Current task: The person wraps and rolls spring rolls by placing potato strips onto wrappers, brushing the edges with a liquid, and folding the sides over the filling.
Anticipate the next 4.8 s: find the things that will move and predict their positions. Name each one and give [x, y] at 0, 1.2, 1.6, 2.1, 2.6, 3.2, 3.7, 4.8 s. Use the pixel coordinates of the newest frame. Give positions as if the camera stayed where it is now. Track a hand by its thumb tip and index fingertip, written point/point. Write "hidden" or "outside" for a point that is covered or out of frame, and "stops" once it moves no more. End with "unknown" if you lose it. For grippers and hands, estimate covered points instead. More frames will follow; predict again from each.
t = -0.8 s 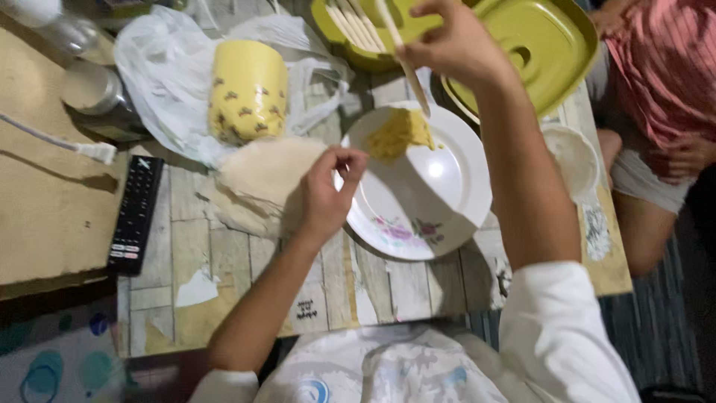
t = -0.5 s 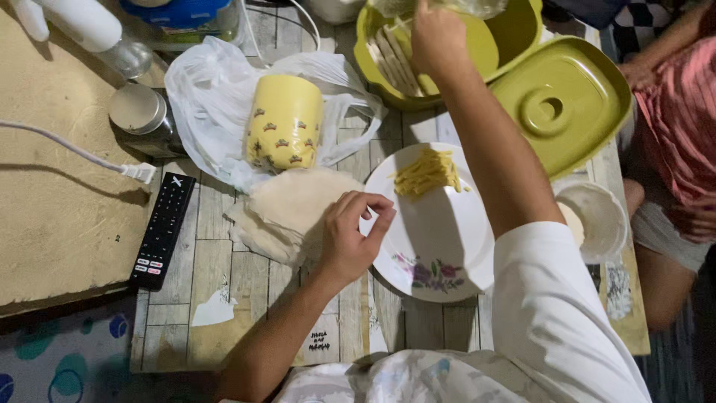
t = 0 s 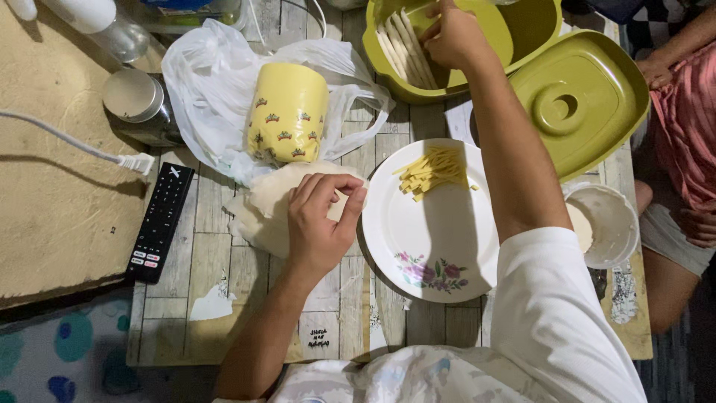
thin pale spring roll wrapper: [280, 199] [320, 215] [317, 216] [318, 218] [319, 216] [315, 218] [307, 205] [465, 229]
left hand: [361, 193]/[353, 187] [318, 259]/[315, 244] [315, 253]/[314, 245] [319, 262]/[317, 249] [324, 261]/[321, 248] [313, 227]/[311, 220] [307, 218]/[301, 194] [443, 232]/[453, 222]
right hand: [432, 42]/[432, 12] [339, 253]/[328, 234] [337, 253]/[328, 239] [339, 250]/[331, 239] [341, 248]/[335, 231] [331, 250]/[326, 217] [320, 207]/[310, 179] [490, 234]/[491, 226]

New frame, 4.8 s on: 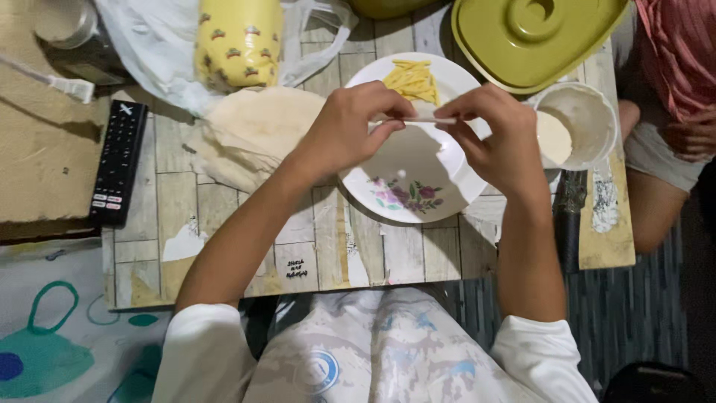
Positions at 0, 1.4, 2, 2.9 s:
thin pale spring roll wrapper: [418, 120] [409, 156] [423, 153] [422, 146]
left hand: [397, 125]/[406, 112] [388, 99]/[387, 91] [401, 187]/[399, 179] [411, 190]/[410, 180]
right hand: [445, 122]/[443, 110] [438, 128]/[457, 97] [430, 190]/[430, 180] [424, 188]/[427, 160]

